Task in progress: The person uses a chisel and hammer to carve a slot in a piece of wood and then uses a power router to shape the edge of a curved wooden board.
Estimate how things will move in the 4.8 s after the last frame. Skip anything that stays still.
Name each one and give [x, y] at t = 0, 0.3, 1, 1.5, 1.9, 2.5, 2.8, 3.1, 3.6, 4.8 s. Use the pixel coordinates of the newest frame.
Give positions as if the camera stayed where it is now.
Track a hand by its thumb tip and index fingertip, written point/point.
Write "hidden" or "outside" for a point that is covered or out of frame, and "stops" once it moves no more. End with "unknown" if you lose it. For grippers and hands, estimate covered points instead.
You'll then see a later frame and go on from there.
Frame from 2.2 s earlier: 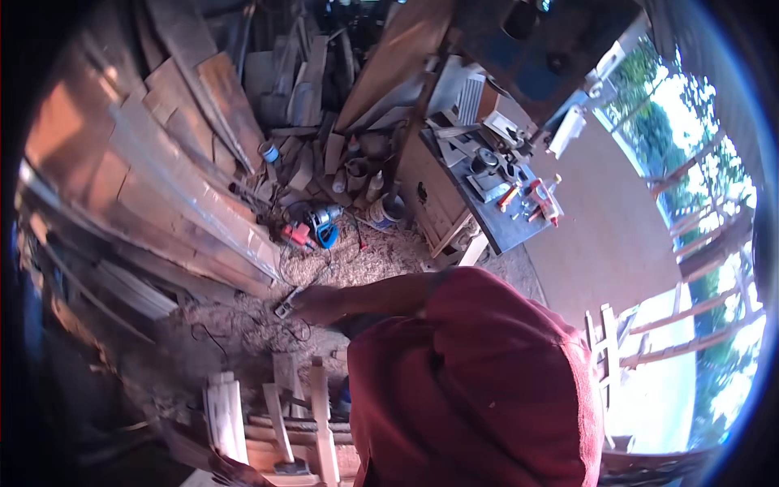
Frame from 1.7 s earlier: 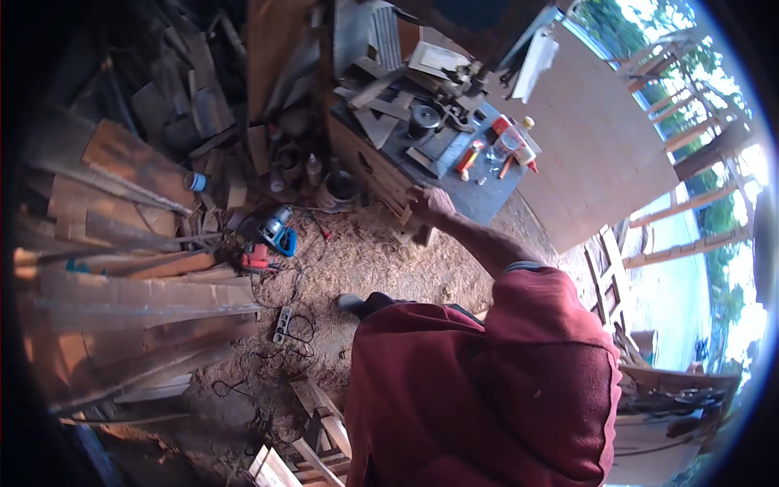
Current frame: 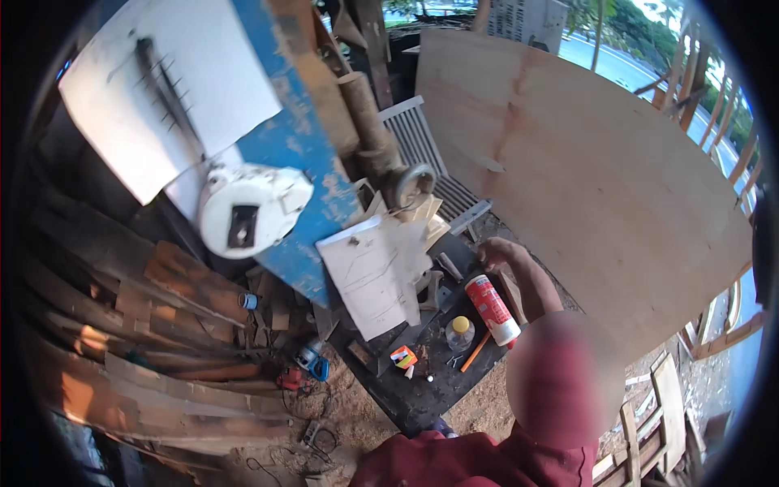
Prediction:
flat steel chisel blade: hidden [472, 249] hidden hidden [188, 456] outside outside outside stops
left hand: [318, 462]/[315, 461] outside outside outside outside outside outside outside stops
right hand: [488, 271]/[481, 260] [488, 229]/[483, 226] [542, 283]/[552, 277] [304, 390]/[309, 391] [191, 457]/[195, 460] outside outside outside stops

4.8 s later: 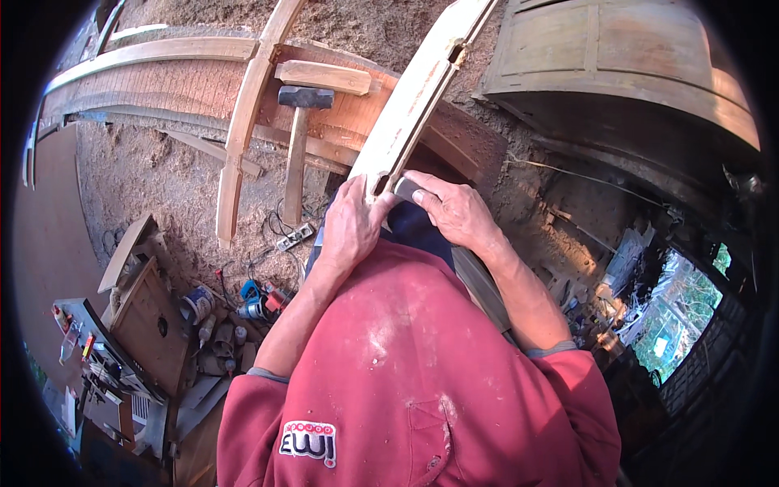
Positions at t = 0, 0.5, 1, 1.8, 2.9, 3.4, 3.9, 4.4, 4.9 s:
wide wooden board with grooved, mortised edge: [409, 112] [409, 114] [408, 117] [410, 110] [409, 110] [412, 109] [404, 115] [401, 119] [404, 128]
flat steel chisel blade: [411, 190] [405, 196] [401, 193] [396, 189] [424, 166] [421, 164] [434, 211] [382, 255] [383, 256]
left hand: [392, 202]/[372, 177] [384, 198]/[369, 173] [388, 203]/[365, 177] [380, 192]/[367, 177] [380, 178]/[368, 185] [373, 180]/[368, 185] [338, 179]/[338, 184] [358, 264]/[346, 217] [388, 274]/[358, 221]
right hand: [417, 196]/[411, 181] [412, 200]/[406, 185] [408, 201]/[403, 186] [400, 192]/[406, 197] [401, 166]/[410, 158] [400, 166]/[412, 162] [443, 180]/[423, 165] [388, 237]/[372, 242] [387, 249]/[376, 264]

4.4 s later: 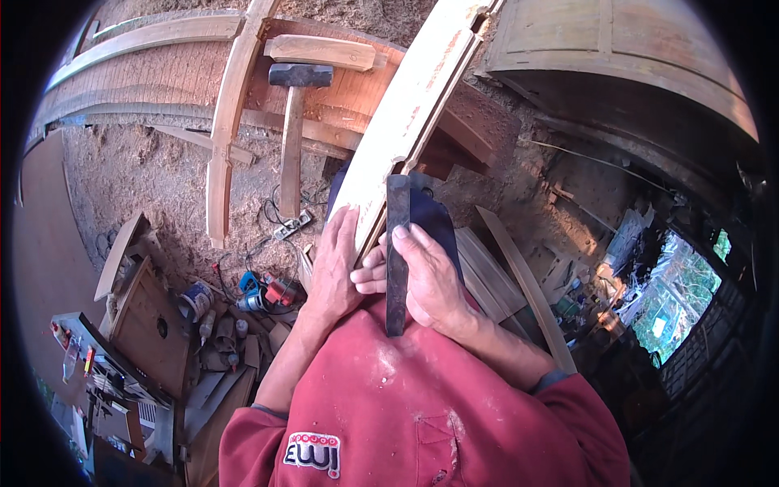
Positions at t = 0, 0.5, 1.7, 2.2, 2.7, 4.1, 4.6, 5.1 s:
wide wooden board with grooved, mortised edge: [411, 97] [415, 107] [412, 107] [412, 108] [411, 102] [437, 70] [432, 81] [436, 70]
flat steel chisel blade: [397, 253] [398, 253] [401, 253] [406, 256] [413, 244] [516, 79] [500, 74] [503, 94]
left hand: [367, 260]/[353, 209] [402, 271]/[366, 213] [396, 260]/[375, 217] [405, 262]/[373, 216] [392, 256]/[372, 219] [430, 147]/[413, 114] [460, 19]/[439, 18] [457, 26]/[439, 9]
right hand: [403, 232]/[385, 239] [402, 246]/[390, 263] [403, 242]/[396, 261] [407, 247]/[398, 265] [416, 234]/[405, 252] [517, 79]/[497, 73] [500, 73]/[493, 67] [503, 76]/[493, 67]

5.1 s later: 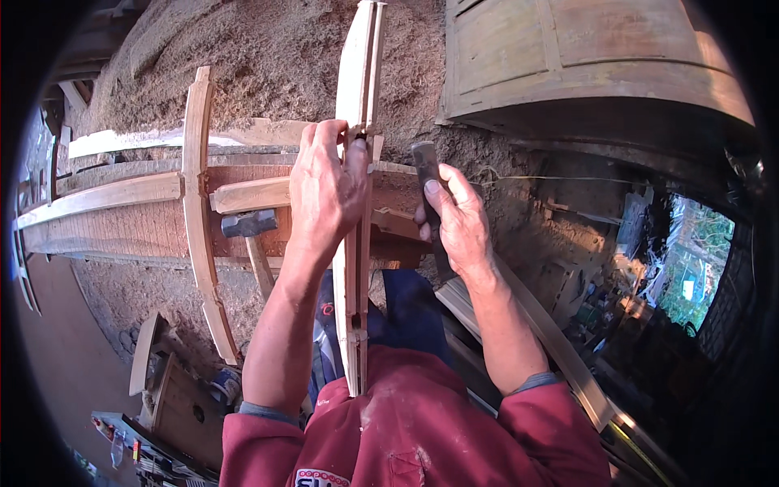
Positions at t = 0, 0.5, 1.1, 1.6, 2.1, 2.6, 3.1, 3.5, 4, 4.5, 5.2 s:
wide wooden board with grooved, mortised edge: [355, 207] [360, 205] [358, 198] [357, 193] [356, 189] [372, 180] [381, 179] [381, 179] [375, 181] [366, 178] [370, 158]
flat steel chisel blade: [433, 201] [399, 152] [392, 150] [389, 156] [413, 241] [421, 231] [432, 215] [427, 210] [418, 212] [437, 119] [404, 94]
left hand: [363, 147]/[343, 128] [403, 168]/[353, 140] [394, 162]/[350, 139] [363, 155]/[358, 138] [381, 249]/[327, 194] [409, 257]/[364, 205] [414, 258]/[376, 204] [413, 259]/[375, 205] [408, 256]/[367, 204] [397, 257]/[359, 205] [399, 239]/[362, 193]
right hand: [429, 182]/[419, 169] [410, 162]/[397, 140] [403, 156]/[386, 144] [396, 163]/[389, 151] [421, 192]/[395, 179] [409, 226]/[417, 182] [428, 210]/[430, 176] [424, 202]/[425, 173] [421, 198]/[418, 165] [402, 157]/[405, 132] [396, 138]/[405, 136]

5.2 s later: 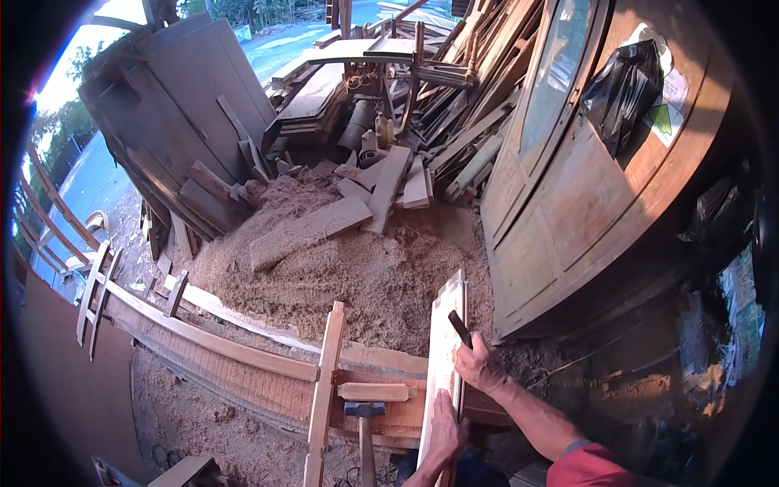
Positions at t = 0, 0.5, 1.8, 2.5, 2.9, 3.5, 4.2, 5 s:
wide wooden board with grooved, mortised edge: [446, 371] [444, 384] [440, 399] [439, 399] [441, 405] [431, 425] [433, 402] [447, 411]
flat steel chisel blade: [463, 332] [480, 325] [482, 391] [479, 394] [491, 386] [332, 397] [275, 394] [275, 394]
short wooden rail with tenon ends: [478, 416] [478, 416] [478, 416] [478, 416] [478, 416] [478, 416] [478, 416] [387, 402]
left hand: [466, 418]/[442, 392] [461, 415]/[438, 389] [458, 413]/[431, 386] [450, 453]/[419, 434] [456, 472]/[415, 457] [451, 482]/[428, 465] [442, 483]/[421, 469] [456, 472]/[438, 462]
right hand: [460, 357]/[465, 356] [497, 328]/[488, 314] [488, 392]/[484, 386] [490, 402]/[486, 387] [501, 394]/[501, 385] [363, 400]/[361, 394] [486, 388]/[490, 371] [420, 421]/[416, 393]

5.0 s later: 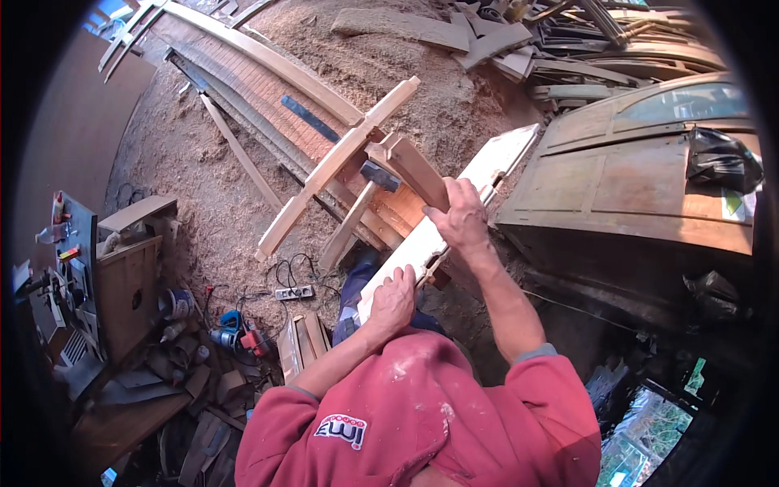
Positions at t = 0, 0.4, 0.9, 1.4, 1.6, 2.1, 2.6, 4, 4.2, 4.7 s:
wide wooden board with grooved, mortised edge: [446, 225] [453, 222] [451, 227] [452, 230] [462, 225] [447, 237] [458, 230] [510, 295] [519, 301] [501, 272]
short wooden rail with tenon ends: [414, 173] [387, 194] [385, 205] [398, 219] [415, 215] stops
wooden-handled sledge hammer: [357, 211] [357, 211] [357, 211] [357, 211] [357, 211] [353, 213] [294, 138] [269, 93] stops
left hand: [413, 292]/[405, 271] [412, 294]/[411, 283] [411, 298]/[410, 284] [418, 300]/[414, 282] [426, 300]/[421, 274] [356, 251]/[341, 242] [321, 185]/[312, 185] [360, 353]/[355, 345] [355, 362]/[350, 357] [386, 312]/[377, 297]
right hand: [429, 210]/[445, 181] [399, 216]/[408, 196] [404, 220]/[413, 194] [397, 216]/[399, 212] [415, 215]/[416, 201] [458, 247]/[456, 243] [462, 244]/[463, 242] [528, 302]/[524, 293] [535, 313]/[539, 299] [514, 275]/[517, 260]

